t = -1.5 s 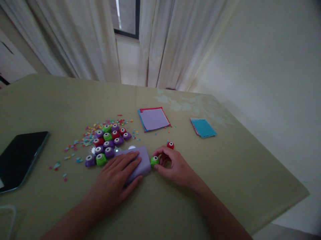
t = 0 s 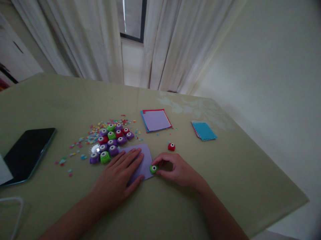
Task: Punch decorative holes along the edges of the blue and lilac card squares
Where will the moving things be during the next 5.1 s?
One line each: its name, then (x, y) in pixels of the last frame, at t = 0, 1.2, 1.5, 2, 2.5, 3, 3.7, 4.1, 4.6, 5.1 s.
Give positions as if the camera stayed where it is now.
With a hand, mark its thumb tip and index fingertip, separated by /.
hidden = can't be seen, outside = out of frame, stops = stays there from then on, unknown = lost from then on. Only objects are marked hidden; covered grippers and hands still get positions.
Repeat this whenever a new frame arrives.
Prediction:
green craft punch: (153, 169) (155, 167) (155, 168) (154, 168) (168, 152) stops
purple craft punch: (113, 151) (113, 151) (113, 151) (113, 151) (113, 151) (116, 153) (155, 161) (155, 163) (151, 168) (151, 168)
lilac card square: (137, 163) (138, 162) (138, 162) (137, 162) (137, 163) (142, 188) (137, 162) (137, 163) (138, 166) (139, 167)
left hand: (141, 176)/(145, 155) (143, 174)/(145, 155) (143, 174)/(145, 156) (142, 174)/(145, 155) (142, 175)/(146, 157) (144, 204)/(152, 176) (140, 174)/(143, 158) (140, 176)/(142, 156) (140, 179)/(145, 155) (141, 180)/(145, 155)
right hand: (155, 171)/(152, 167) (152, 168)/(160, 165) (154, 168)/(160, 165) (153, 168)/(159, 165) (167, 148)/(170, 149) (113, 157)/(113, 152) (157, 165)/(154, 154) (157, 167)/(151, 157) (154, 171)/(148, 163) (156, 171)/(149, 166)

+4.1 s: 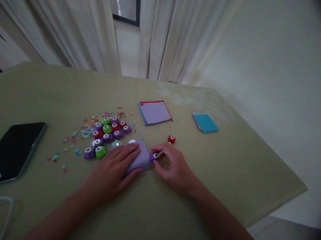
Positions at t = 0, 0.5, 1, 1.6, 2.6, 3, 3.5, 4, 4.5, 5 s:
purple craft punch: (154, 157) (150, 161) (151, 162) (151, 163) (152, 161) (151, 161) (152, 161) (153, 161) (160, 152) hidden
right hand: (156, 161)/(150, 151) (153, 165)/(146, 157) (155, 165)/(147, 160) (154, 160)/(152, 154) (148, 162)/(152, 156) (146, 163)/(152, 157) (149, 162)/(154, 157) (150, 162)/(157, 157) (158, 151)/(166, 148) (129, 134)/(121, 125)

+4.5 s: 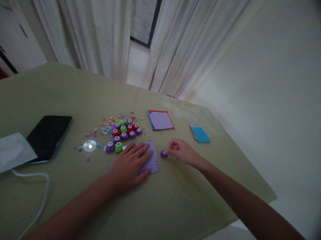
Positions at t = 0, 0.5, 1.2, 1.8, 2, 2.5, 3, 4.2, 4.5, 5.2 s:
purple craft punch: (138, 131) (139, 132) (163, 154) (160, 158) (158, 159) stops
right hand: (164, 152)/(170, 151) (141, 136)/(135, 128) (165, 157)/(162, 153) (162, 162)/(158, 157) (161, 162)/(156, 157) (161, 161)/(156, 157) (162, 158)/(158, 152) (157, 159)/(160, 157) (157, 158)/(160, 156) (158, 158)/(164, 156)

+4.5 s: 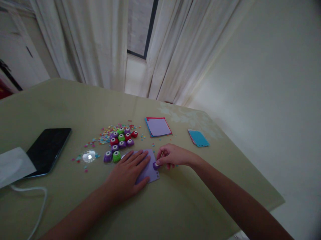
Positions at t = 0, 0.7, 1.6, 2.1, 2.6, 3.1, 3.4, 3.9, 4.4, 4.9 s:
purple craft punch: (156, 165) (156, 166) (165, 160) hidden hidden hidden (184, 165) stops
red craft punch: (134, 134) (134, 134) (134, 134) (135, 135) (153, 142) (160, 155) (158, 160) (158, 161) (154, 162) (154, 162)
right hand: (155, 165)/(158, 163) (156, 165)/(162, 162) (166, 157)/(168, 155) (139, 138)/(133, 134) (153, 144)/(152, 142) (159, 159)/(159, 155) (159, 165)/(159, 162) (158, 166)/(156, 160) (157, 165)/(154, 159) (156, 165)/(153, 159)

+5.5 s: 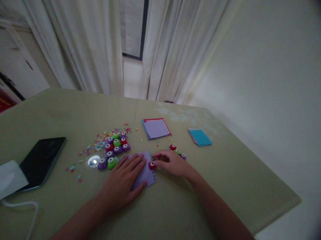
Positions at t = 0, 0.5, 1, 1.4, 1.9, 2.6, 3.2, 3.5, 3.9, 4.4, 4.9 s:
red craft punch: (152, 165) (152, 165) (152, 165) (152, 165) (151, 165) hidden hidden hidden hidden (173, 152) (173, 152)
purple craft punch: (123, 135) (123, 135) (123, 135) (123, 135) (123, 135) (123, 135) (154, 151) (159, 156) (158, 160) (156, 161) (156, 162)
right hand: (152, 164)/(151, 159) (149, 164)/(152, 158) (151, 164)/(159, 160) (150, 166)/(160, 163) (148, 166)/(161, 163) (139, 137)/(131, 133) (153, 152)/(153, 150) (159, 158)/(156, 156) (160, 164)/(155, 155) (156, 166)/(157, 162) (156, 167)/(158, 163)

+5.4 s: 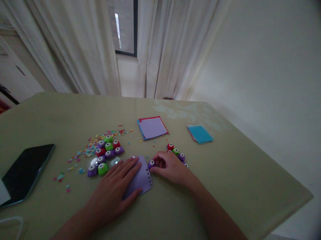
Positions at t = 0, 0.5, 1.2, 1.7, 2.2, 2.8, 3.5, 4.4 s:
purple craft punch: (151, 165) (149, 166) (146, 166) (146, 166) (146, 166) (145, 165) (162, 151) (162, 151)
red craft punch: (116, 144) (116, 144) (116, 144) (116, 144) (116, 144) (116, 144) (116, 144) (152, 160)
right hand: (150, 171)/(153, 166) (150, 171)/(149, 164) (148, 170)/(146, 163) (147, 161)/(150, 159) (144, 164)/(151, 163) (143, 165)/(158, 162) (123, 147)/(118, 143) (152, 164)/(148, 156)

